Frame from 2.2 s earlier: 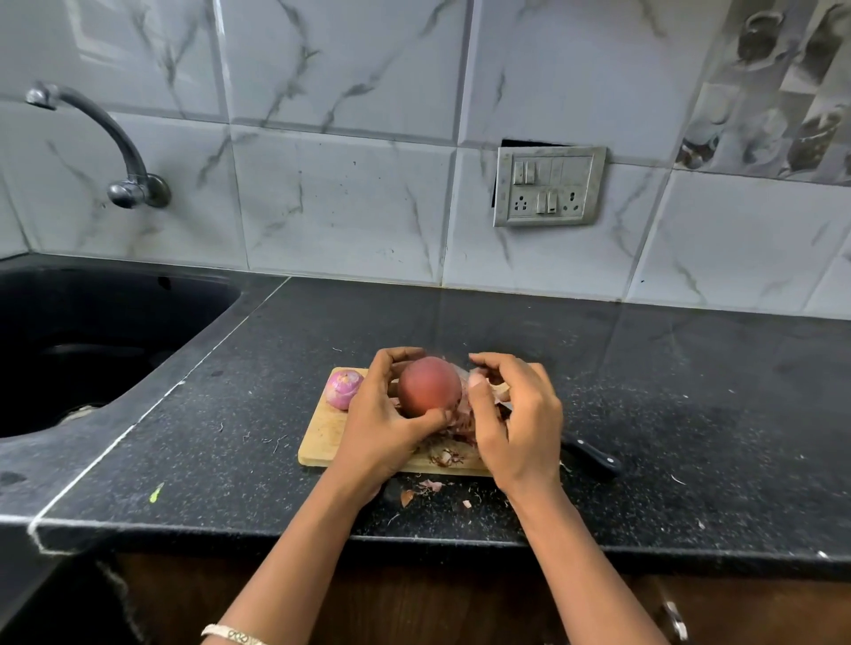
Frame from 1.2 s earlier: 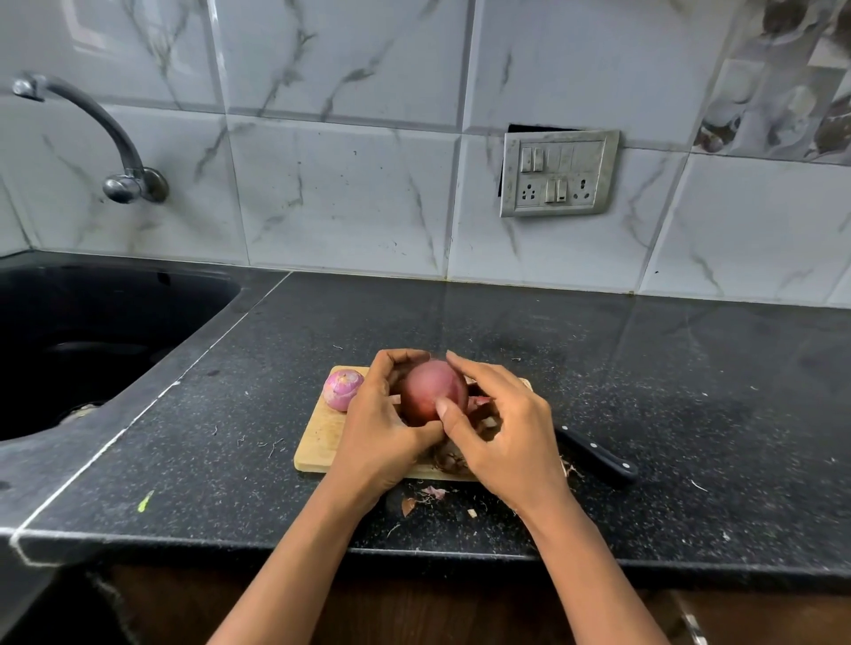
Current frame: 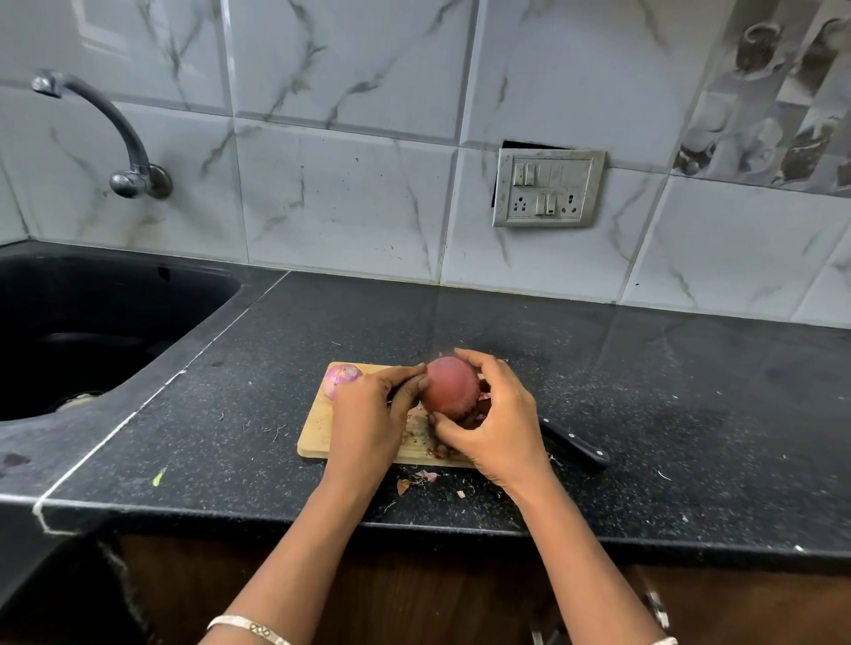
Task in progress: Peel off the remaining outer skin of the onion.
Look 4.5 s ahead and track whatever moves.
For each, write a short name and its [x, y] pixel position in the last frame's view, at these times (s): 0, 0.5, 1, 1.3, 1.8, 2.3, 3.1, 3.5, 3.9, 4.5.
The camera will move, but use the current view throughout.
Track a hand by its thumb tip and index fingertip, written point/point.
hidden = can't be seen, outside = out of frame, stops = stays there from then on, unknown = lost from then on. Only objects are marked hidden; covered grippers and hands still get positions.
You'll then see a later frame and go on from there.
large red onion: [451, 386] [447, 387] [440, 393] [446, 391] [460, 386] [484, 368] [446, 377] [430, 388] [417, 383] [417, 387]
left hand: [423, 378]/[423, 364] [414, 377]/[417, 371] [413, 371]/[408, 370] [397, 364]/[396, 364] [388, 365]/[385, 366] [393, 378]/[394, 376] [435, 419]/[433, 353] [420, 432]/[435, 357] [445, 414]/[418, 346] [443, 420]/[417, 355]
right hand: [430, 415]/[455, 353] [425, 420]/[449, 360] [412, 424]/[447, 364] [421, 422]/[454, 364] [440, 404]/[467, 355] [487, 369]/[491, 355] [415, 385]/[446, 348] [446, 373]/[448, 357] [441, 380]/[438, 361] [443, 390]/[442, 367]

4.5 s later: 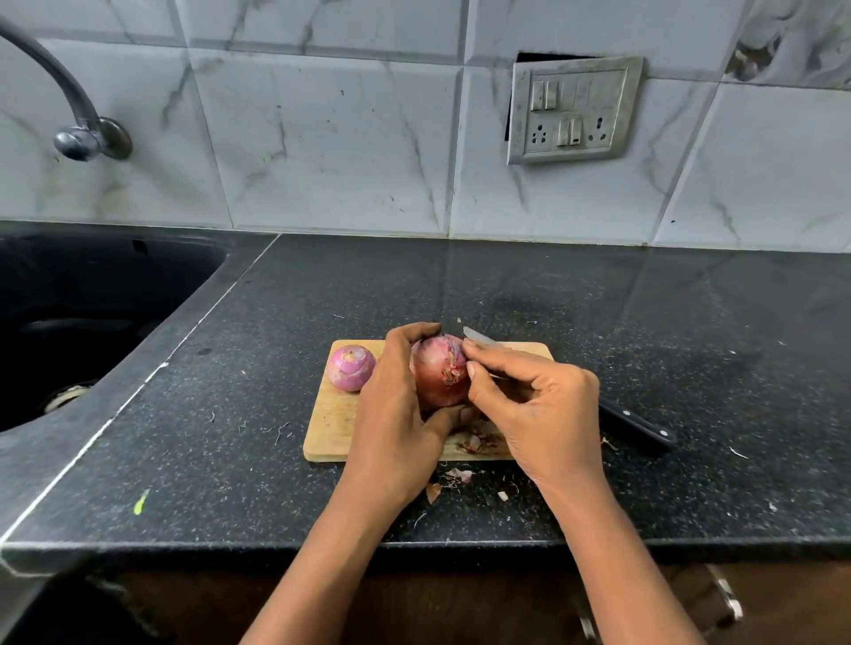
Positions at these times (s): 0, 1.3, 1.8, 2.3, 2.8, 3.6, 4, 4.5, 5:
large red onion: [440, 370] [446, 373] [453, 384] [457, 388] [470, 397] [434, 363] [434, 364] [436, 359] [451, 366]
pink onion skin piece: hidden [482, 348] [482, 350] [494, 347] [501, 349] [488, 371] hidden hidden hidden
left hand: [474, 407]/[438, 332] [485, 404]/[434, 334] [494, 418]/[437, 350] [480, 419]/[459, 343] [482, 429]/[483, 367] [467, 405]/[434, 315] [461, 391]/[425, 322] [468, 395]/[424, 319] [465, 400]/[425, 341]
right hand: [472, 371]/[469, 344] [502, 352]/[502, 346] [510, 344]/[509, 341] [527, 335]/[526, 333] [526, 334]/[529, 332] [508, 331]/[509, 337] [444, 380]/[454, 336] [473, 370]/[462, 325] [463, 382]/[463, 322]

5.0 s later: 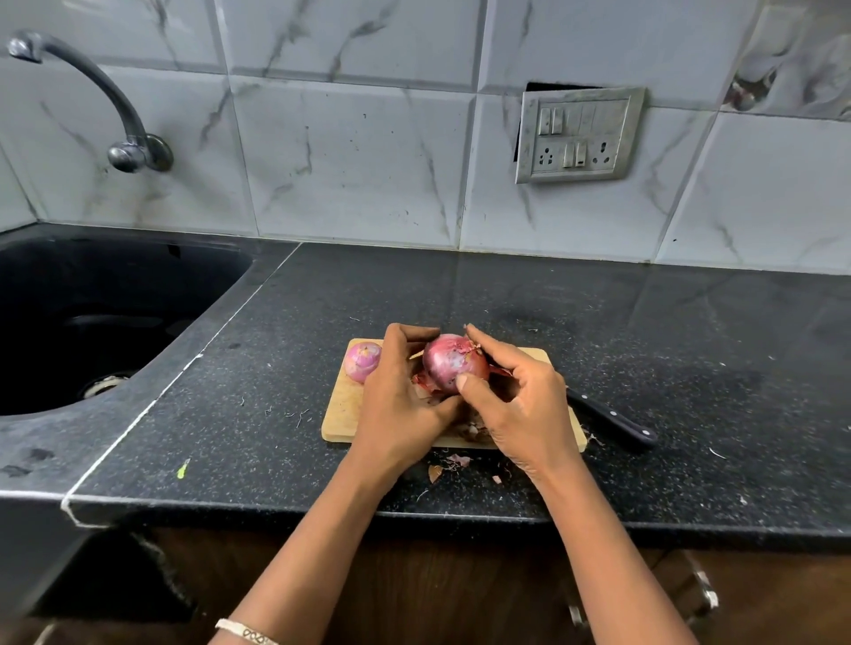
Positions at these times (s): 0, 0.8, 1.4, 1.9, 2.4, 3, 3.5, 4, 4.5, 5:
large red onion: [455, 363] [436, 367] [438, 371] [433, 368] [433, 369] [431, 365] [435, 366] [436, 367] [429, 370] [430, 372]
left hand: [466, 395]/[433, 340] [463, 393]/[425, 339] [464, 396]/[424, 344] [460, 390]/[417, 343] [462, 388]/[419, 344] [457, 375]/[416, 341] [455, 381]/[421, 342] [456, 389]/[421, 342] [450, 394]/[418, 337] [453, 397]/[420, 333]
right hand: [464, 376]/[466, 325] [462, 368]/[462, 337] [472, 370]/[468, 344] [468, 370]/[463, 351] [467, 370]/[464, 366] [461, 370]/[456, 360] [465, 370]/[461, 365] [472, 368]/[472, 365] [462, 370]/[458, 365] [461, 379]/[461, 378]

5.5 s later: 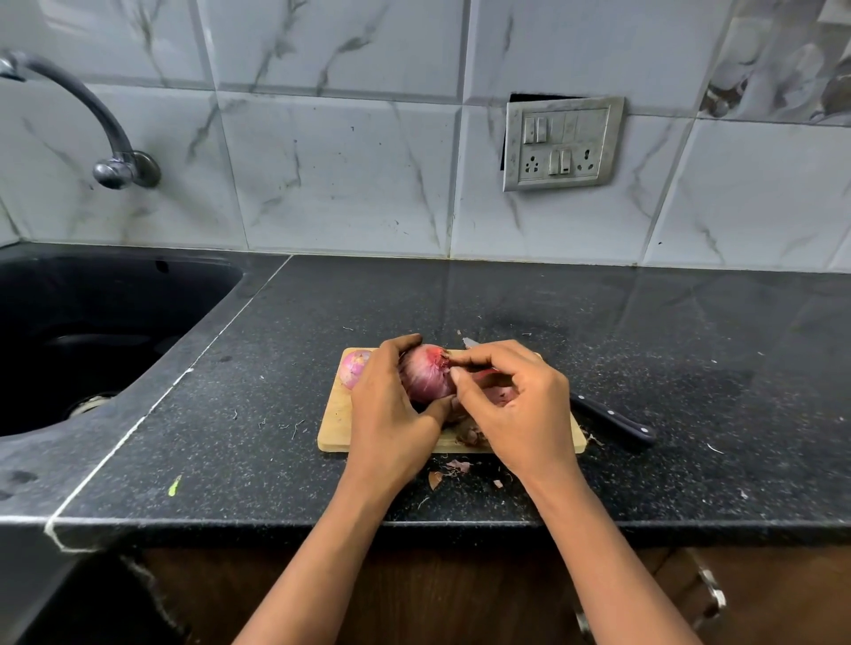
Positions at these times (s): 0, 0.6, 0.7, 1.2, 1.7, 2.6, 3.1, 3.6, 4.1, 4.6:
large red onion: [425, 374] [437, 377] [436, 377] [427, 381] [427, 377] [422, 382] [424, 385] [421, 385] [417, 383] [409, 390]
pale pink onion skin piece: hidden hidden hidden hidden hidden hidden hidden [466, 364] [489, 356] hidden
left hand: [454, 397]/[418, 337] [478, 389]/[439, 334] [476, 392]/[429, 343] [436, 389]/[420, 344] [415, 366]/[418, 343] [453, 420]/[417, 348] [447, 423]/[424, 344] [444, 424]/[419, 350] [443, 429]/[413, 340] [467, 436]/[412, 351]
right hand: [461, 372]/[456, 357] [477, 363]/[477, 360] [474, 361]/[474, 359] [495, 349]/[495, 336] [495, 357]/[475, 354] [446, 368]/[435, 354] [457, 368]/[460, 366] [486, 360]/[486, 361] [512, 351]/[512, 349] [444, 386]/[439, 373]

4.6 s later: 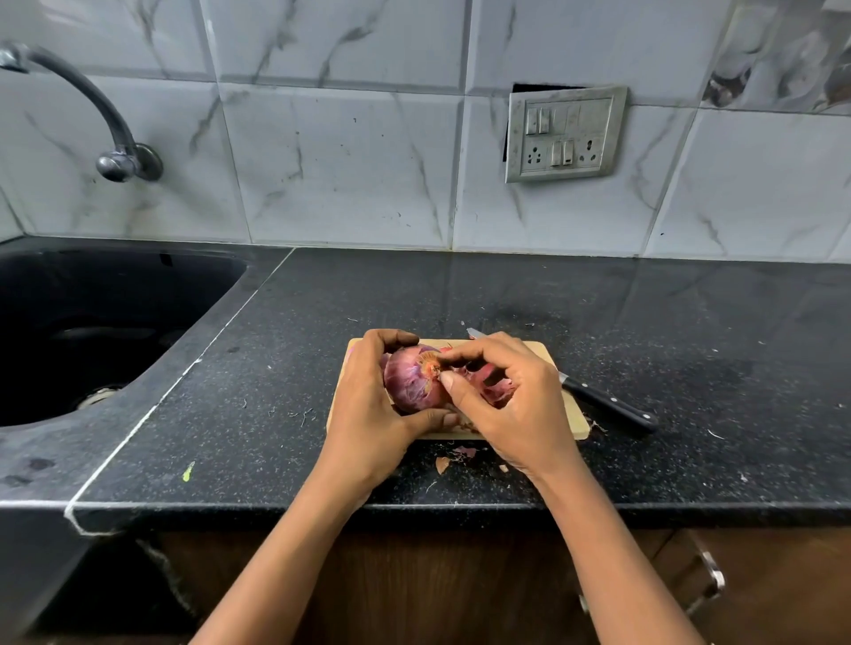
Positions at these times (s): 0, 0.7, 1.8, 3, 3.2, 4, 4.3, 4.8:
large red onion: [416, 378] [437, 360] [426, 368] [427, 372] [422, 369] stops
left hand: [474, 422]/[419, 340] [445, 402]/[426, 327] [452, 401]/[416, 342] [442, 422]/[419, 345] [443, 414]/[411, 343] [451, 411]/[424, 336] [455, 412]/[421, 337] [463, 416]/[417, 335]
right hand: [450, 374]/[446, 361] [446, 384]/[453, 323] [465, 360]/[461, 361] [501, 348]/[503, 348] [510, 349]/[512, 348] [455, 360]/[454, 348] [460, 358]/[454, 351] [456, 363]/[456, 363]

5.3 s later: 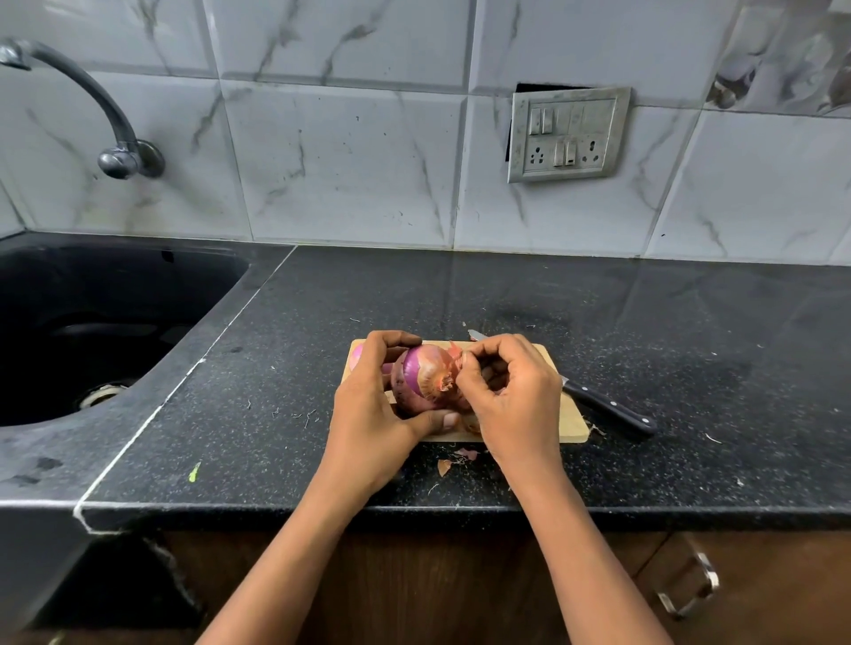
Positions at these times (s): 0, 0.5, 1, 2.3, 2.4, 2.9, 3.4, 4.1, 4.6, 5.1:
thin onion skin strip: hidden hidden hidden hidden hidden hidden hidden hidden [464, 364] [482, 348]
left hand: [460, 422]/[419, 345] [453, 418]/[415, 345] [454, 422]/[422, 349] [463, 424]/[419, 350] [464, 420]/[428, 344] [453, 416]/[418, 358] [453, 418]/[416, 364] [454, 414]/[416, 362] [441, 419]/[416, 355] [441, 415]/[418, 353]
right hand: [470, 359]/[470, 358] [471, 351]/[470, 348] [461, 366]/[459, 354] [486, 356]/[476, 350] [465, 363]/[463, 356] [451, 375]/[453, 369] [452, 375]/[450, 366] [453, 374]/[456, 372] [476, 359]/[479, 358] [507, 329]/[503, 333]

